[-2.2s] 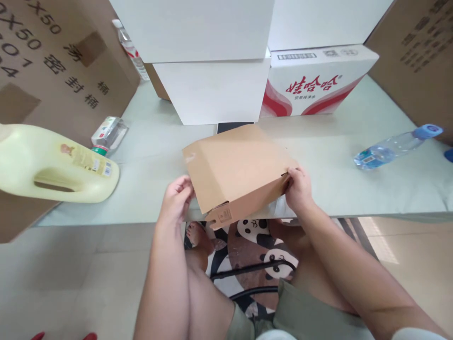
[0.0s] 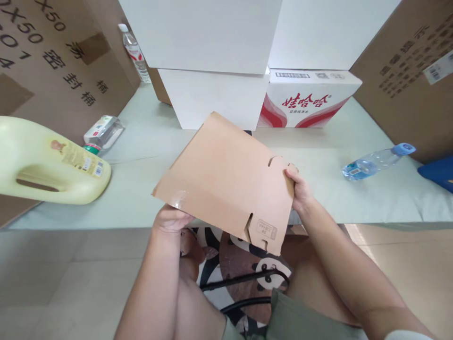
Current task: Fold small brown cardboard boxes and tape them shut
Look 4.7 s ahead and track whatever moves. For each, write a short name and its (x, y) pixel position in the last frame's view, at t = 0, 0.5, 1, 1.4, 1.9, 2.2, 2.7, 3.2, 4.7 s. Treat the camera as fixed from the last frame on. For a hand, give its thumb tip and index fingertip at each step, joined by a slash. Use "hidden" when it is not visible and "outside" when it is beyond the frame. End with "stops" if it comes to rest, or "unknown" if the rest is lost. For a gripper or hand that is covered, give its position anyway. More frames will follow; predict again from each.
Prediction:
small brown cardboard box: (228, 181) (230, 169) outside (349, 111) stops
small brown cardboard box: (159, 87) (159, 87) (159, 87) (159, 87) (159, 87) (159, 87) (134, 101) (218, 180) (230, 188)
left hand: (189, 205)/(189, 188) (185, 175)/(187, 171) (175, 177)/(180, 176) (181, 172)/(185, 171) (168, 175)/(173, 176) (147, 180)/(152, 181) (136, 185)/(142, 187) (121, 184)/(129, 176) (193, 168)/(193, 161)
right hand: (282, 170)/(277, 172) (271, 182)/(275, 190) outside (422, 109)/(429, 104) (240, 138)/(238, 131) (142, 128)/(134, 123) (134, 112)/(132, 113) (240, 178)/(246, 191) (267, 201)/(258, 197)

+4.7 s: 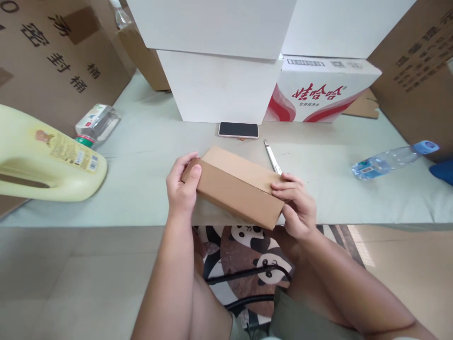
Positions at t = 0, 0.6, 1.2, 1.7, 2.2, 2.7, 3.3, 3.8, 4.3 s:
small brown cardboard box: (237, 186) (238, 175) (249, 191) (236, 167) (244, 173) (249, 176) (247, 180) (232, 185) (231, 186)
white utility knife: (273, 158) (273, 158) (273, 158) (273, 158) (273, 158) (273, 158) (273, 158) (276, 153) (290, 192)
left hand: (198, 164)/(198, 155) (181, 163)/(185, 158) (206, 170)/(208, 155) (180, 166)/(186, 156) (194, 163)/(208, 175) (226, 184)/(222, 188) (212, 168)/(209, 154) (213, 170)/(210, 155) (213, 172)/(210, 154)
right hand: (281, 201)/(271, 197) (287, 190)/(287, 164) (290, 210)/(275, 193) (284, 188)/(277, 165) (285, 194)/(291, 157) (280, 199)/(268, 180) (277, 175)/(270, 163) (283, 168)/(278, 161) (279, 197)/(271, 192)

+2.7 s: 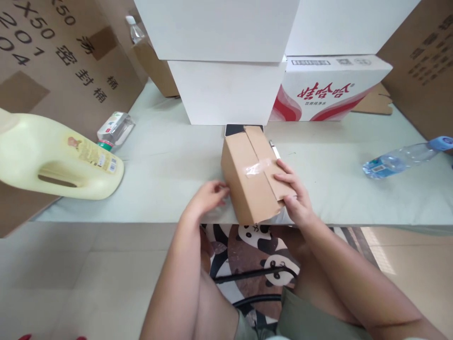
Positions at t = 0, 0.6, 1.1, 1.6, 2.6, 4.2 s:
small brown cardboard box: (253, 175) (244, 179) (245, 180) (245, 179) (245, 179) (243, 175)
white utility knife: (275, 150) (275, 150) (274, 155) (260, 198) (278, 197) hidden
left hand: (232, 183)/(228, 187) (219, 167)/(216, 154) (220, 169)/(216, 155) (220, 171)/(217, 154) (219, 171)/(217, 155) (214, 170)/(209, 155)
right hand: (285, 197)/(273, 179) (282, 173)/(275, 162) (288, 166)/(283, 161) (282, 193)/(274, 189) (282, 192)/(274, 188) unknown

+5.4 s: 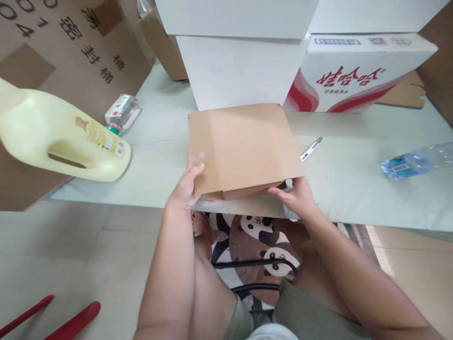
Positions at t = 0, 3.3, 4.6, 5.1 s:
small brown cardboard box: (244, 151) (248, 196) hidden (398, 90)
left hand: (204, 162)/(206, 148) (216, 164)/(212, 170) (210, 155)/(222, 158) (208, 152)/(218, 156)
right hand: (266, 187)/(276, 172) (297, 178)/(284, 173) unknown

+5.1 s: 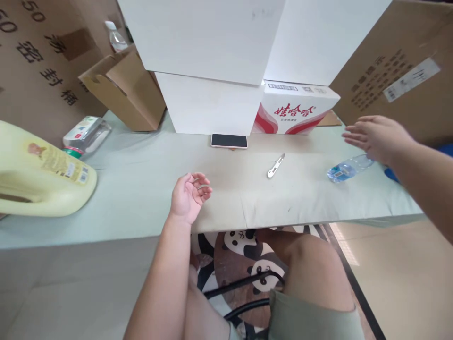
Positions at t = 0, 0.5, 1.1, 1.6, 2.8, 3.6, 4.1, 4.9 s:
small brown cardboard box: (127, 91) (127, 91) (131, 99) (219, 190) (215, 175) (239, 176) (221, 191) (225, 188)
white utility knife: (276, 166) (276, 166) (276, 166) (276, 166) (276, 166) (276, 166) (276, 166) (307, 185)
left hand: (191, 174)/(201, 177) (150, 182)/(162, 183) (122, 188)/(138, 188) (90, 196)/(109, 181) (172, 172)/(174, 170) (229, 199)/(223, 210) (200, 178)/(195, 164) (200, 180)/(194, 165)
right hand: (351, 122)/(358, 121) (181, 144)/(177, 134) (117, 107)/(117, 110) (242, 186)/(249, 201) (270, 185)/(263, 166) (271, 188)/(265, 180) (261, 187)/(248, 178) (298, 203)/(289, 176)

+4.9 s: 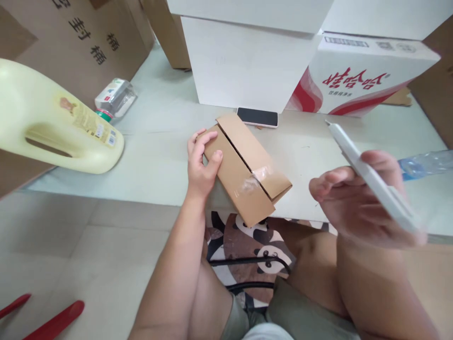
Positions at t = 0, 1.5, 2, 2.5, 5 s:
small brown cardboard box: (246, 168) (246, 167) (216, 162) (251, 151) (258, 195)
white utility knife: (372, 178) (365, 226) (290, 166) hidden hidden
left hand: (222, 154)/(216, 137) (219, 152)/(216, 136) (186, 139)/(184, 136) (196, 143)/(202, 152) unknown
right hand: (359, 200)/(351, 161) (375, 223)/(335, 218) (280, 187)/(280, 163) (280, 188)/(286, 154) (309, 166)/(288, 171)

